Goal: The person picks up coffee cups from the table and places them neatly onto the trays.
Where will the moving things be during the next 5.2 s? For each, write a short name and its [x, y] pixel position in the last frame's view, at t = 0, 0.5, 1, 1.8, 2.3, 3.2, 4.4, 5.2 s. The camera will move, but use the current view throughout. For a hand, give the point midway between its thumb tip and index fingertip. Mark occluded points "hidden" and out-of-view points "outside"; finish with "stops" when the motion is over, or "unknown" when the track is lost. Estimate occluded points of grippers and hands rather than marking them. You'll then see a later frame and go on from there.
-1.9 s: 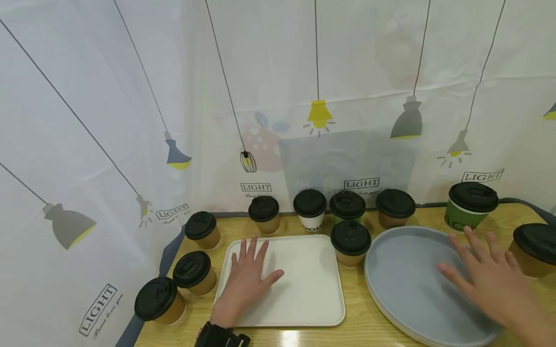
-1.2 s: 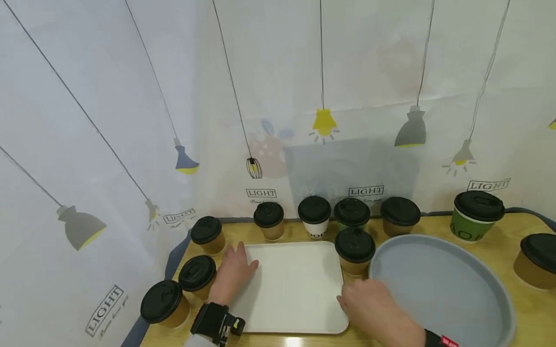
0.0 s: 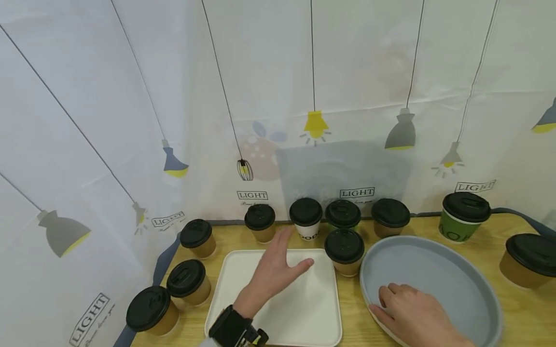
white rectangular tray: [275, 297] [275, 297] [275, 297] [275, 297] [275, 297] [275, 297] [296, 301] [300, 300]
round gray tray: [430, 293] [430, 293] [430, 293] [430, 293] [430, 293] [430, 293] [451, 286] [452, 285]
brown paper cup with black lid: [345, 252] [345, 252] [347, 251] [319, 245] [318, 250] [342, 257] stops
left hand: [303, 239] [336, 242] [344, 242] [318, 237] [314, 241] [291, 274] [312, 269] [298, 218]
right hand: [371, 303] [368, 305] [368, 305] [367, 296] [364, 293] [333, 300] [357, 306] [358, 306]

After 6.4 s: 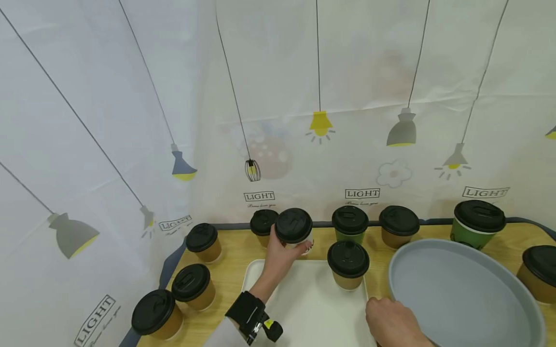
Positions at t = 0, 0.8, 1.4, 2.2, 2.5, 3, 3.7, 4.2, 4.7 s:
white lettered cup with black lid: [295, 231] [299, 258] [303, 259] [308, 261] stops
left hand: [299, 226] [304, 250] [309, 251] [310, 254] [311, 256] [301, 260] [273, 263] [269, 267] [269, 267]

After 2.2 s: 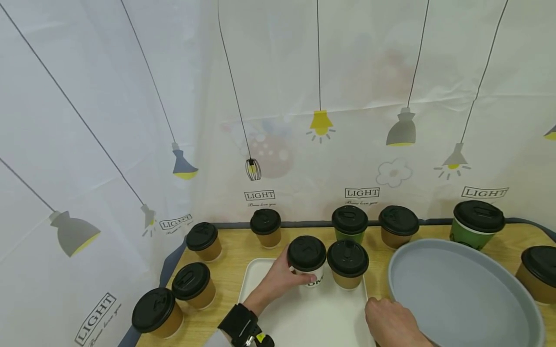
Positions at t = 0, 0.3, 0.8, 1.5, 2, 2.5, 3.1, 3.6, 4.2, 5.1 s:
green paper cup with black lid: [349, 225] [349, 225] [349, 225] [349, 225] [349, 225] [349, 225] [349, 225] [349, 225] [353, 221] [379, 205]
left hand: [310, 253] [311, 255] [300, 259] [272, 262] [269, 266] stops

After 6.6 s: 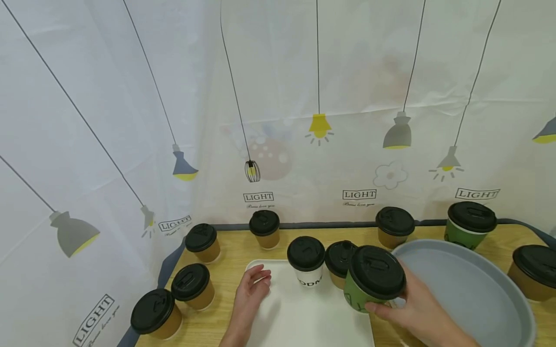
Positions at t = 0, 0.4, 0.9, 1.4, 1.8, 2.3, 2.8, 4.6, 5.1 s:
green paper cup with black lid: [372, 279] [359, 299] [351, 308] [351, 310] [350, 306] stops
left hand: [267, 267] [267, 268] [268, 268] [269, 267] [267, 267] [267, 267] [267, 265] [264, 223] [268, 223]
right hand: [364, 273] [352, 294] [347, 302] [348, 306] [366, 306] [368, 314] [362, 315] [362, 310] [363, 311]

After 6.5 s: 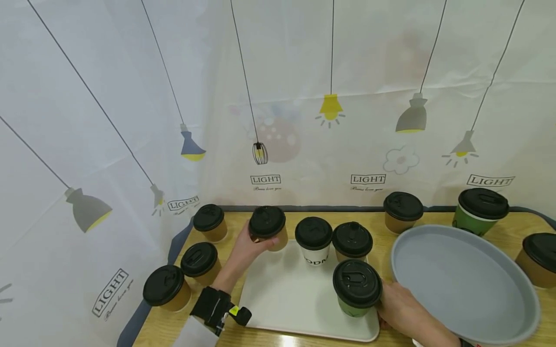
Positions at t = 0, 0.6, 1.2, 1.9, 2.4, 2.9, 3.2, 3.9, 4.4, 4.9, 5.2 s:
white rectangular tray: [309, 289] [309, 289] [309, 289] [309, 289] [306, 279] [308, 271] stops
brown paper cup with black lid: [269, 228] [275, 241] [275, 243] [276, 233] stops
left hand: [272, 224] [278, 237] [277, 240] [252, 258] [252, 254] [253, 249] [254, 250] [231, 234] [186, 237] [157, 258] [149, 270]

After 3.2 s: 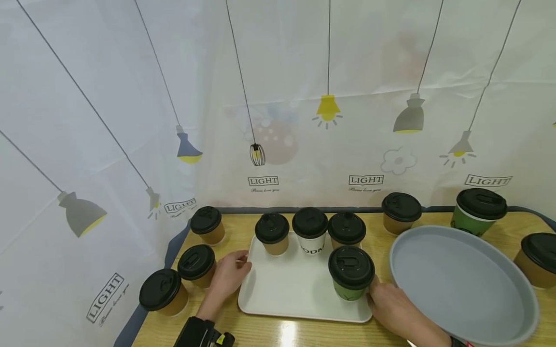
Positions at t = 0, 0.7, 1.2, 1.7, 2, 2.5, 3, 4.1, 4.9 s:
brown paper cup with black lid: [164, 293] [164, 293] [164, 293] [164, 293] [164, 293] [164, 293] [164, 294] [137, 289] [227, 254]
left hand: [252, 252] [228, 236] [182, 240] [153, 262] [146, 274] [156, 284] [165, 288] [150, 274] [239, 249]

